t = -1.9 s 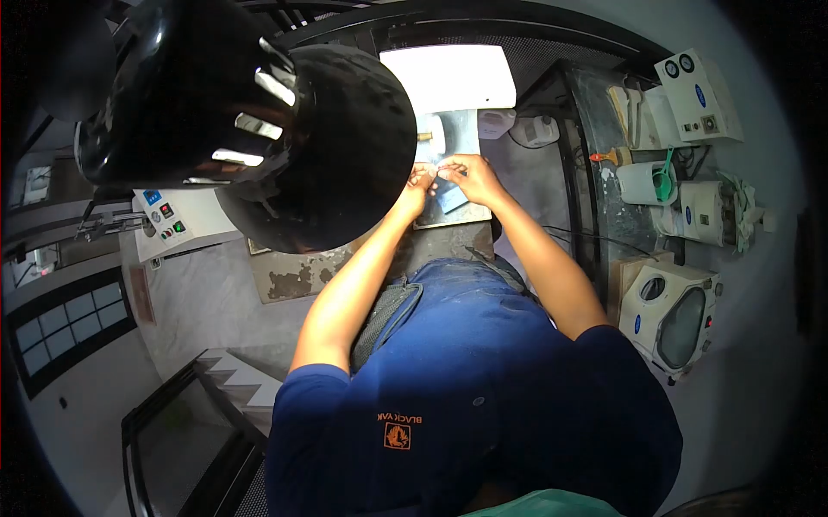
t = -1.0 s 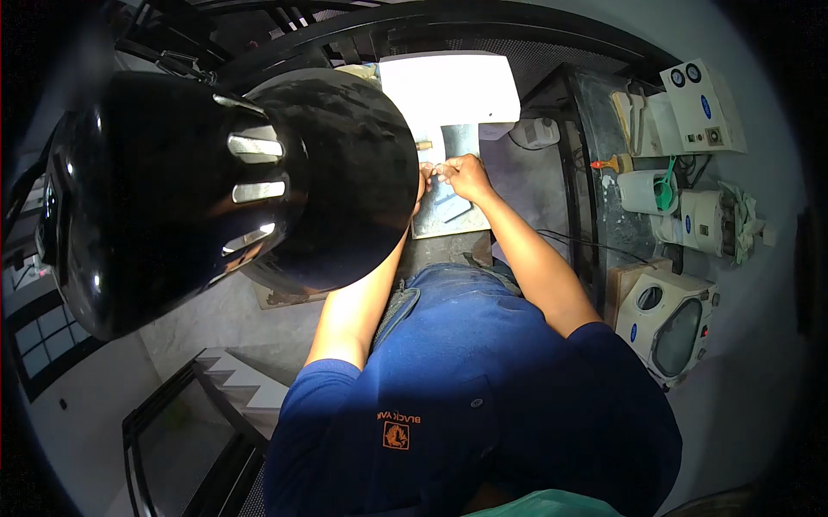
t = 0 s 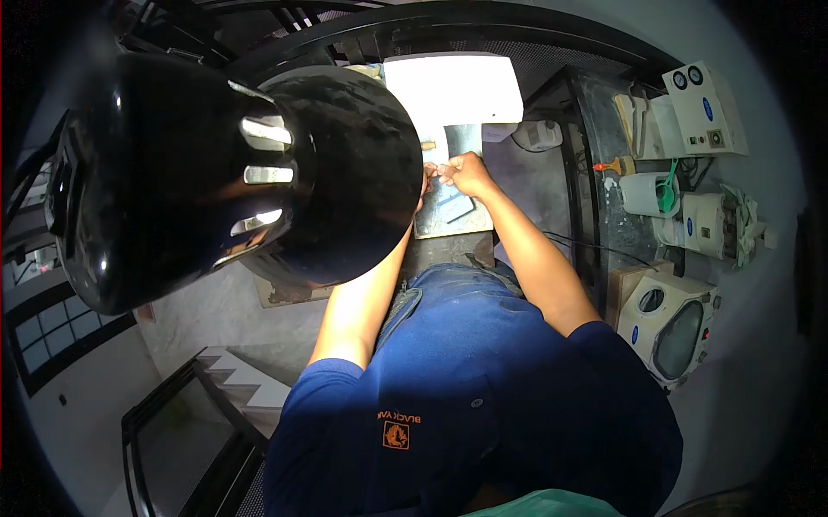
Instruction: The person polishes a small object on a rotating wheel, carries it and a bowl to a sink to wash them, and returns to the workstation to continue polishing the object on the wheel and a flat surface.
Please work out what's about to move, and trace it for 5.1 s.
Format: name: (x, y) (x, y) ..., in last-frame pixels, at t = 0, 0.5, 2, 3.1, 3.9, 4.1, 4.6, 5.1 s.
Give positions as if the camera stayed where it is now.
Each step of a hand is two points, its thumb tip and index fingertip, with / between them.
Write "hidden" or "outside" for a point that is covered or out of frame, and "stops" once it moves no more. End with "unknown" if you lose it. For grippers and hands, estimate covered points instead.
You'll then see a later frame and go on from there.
small pink dental piece: (437, 169) (437, 170) (439, 170) (441, 169) (426, 189) (429, 199) (420, 216) (404, 238)
blue polishing compound block: (455, 208) (455, 208) (455, 208) (455, 208) (452, 209) (451, 211) (454, 201) (458, 188)
left hand: (430, 164)/(432, 163) (431, 164)/(432, 165) (435, 164)/(439, 163) (436, 165)/(439, 164) (416, 190)/(414, 186) (416, 200)/(413, 194) (397, 223)/(396, 214) (389, 246)/(380, 238)
right hand: (439, 165)/(441, 172) (440, 165)/(441, 170) (448, 162)/(447, 163) (446, 162)/(447, 164) (463, 210)/(449, 196) (460, 207)/(446, 197) (457, 209)/(452, 188) (446, 189)/(461, 179)

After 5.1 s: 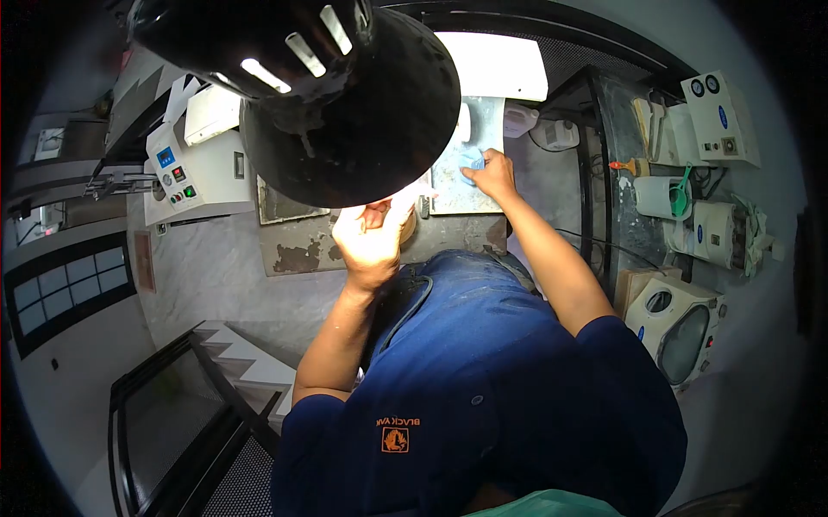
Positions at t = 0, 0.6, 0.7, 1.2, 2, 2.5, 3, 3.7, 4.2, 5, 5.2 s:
small pink dental piece: (426, 191) (413, 201) (409, 201) (408, 197) (454, 159) (458, 148) stops
blue polishing compound block: (476, 167) (459, 159) (459, 158) (473, 156) (473, 168) (474, 175) stops
left hand: (410, 199)/(402, 189) (398, 210)/(387, 201) (394, 210)/(385, 203) (394, 208)/(385, 197) (449, 154)/(450, 153) (452, 139)/(454, 140) stops
right hand: (465, 166)/(480, 159) (452, 148)/(471, 153) (452, 148)/(471, 153) (467, 149)/(483, 154) (466, 159)/(460, 161) (464, 143)/(462, 145) stops

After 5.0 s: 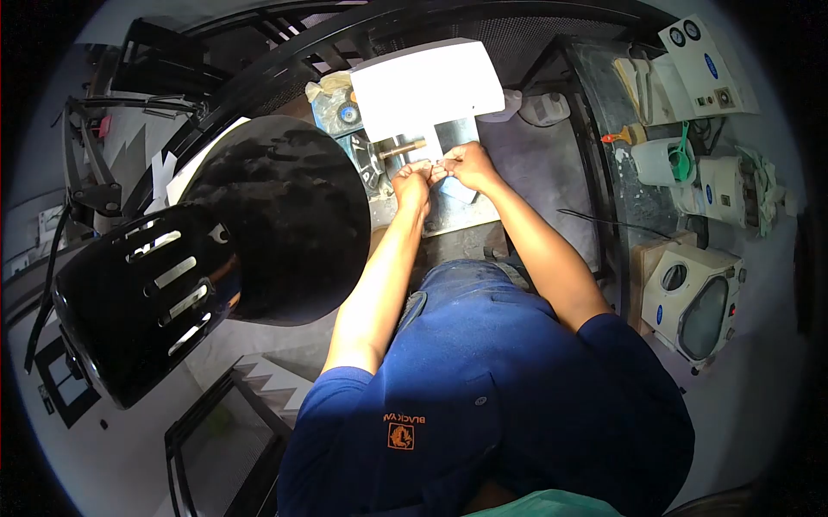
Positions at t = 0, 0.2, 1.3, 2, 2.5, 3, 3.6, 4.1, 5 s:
small pink dental piece: (436, 165) (436, 165) (422, 199) (434, 212) (438, 196) (442, 169) stops
left hand: (428, 160)/(431, 157) (428, 160)/(431, 157) (414, 211)/(408, 197) (430, 213)/(432, 202) (435, 199)/(433, 186) (440, 166)/(444, 166) (439, 157)/(442, 158) stops
right hand: (444, 157)/(444, 161) (444, 157)/(444, 160) (444, 189)/(437, 184) (441, 208)/(435, 192) (454, 194)/(447, 189) (449, 168)/(447, 168) (446, 155)/(445, 157) stops

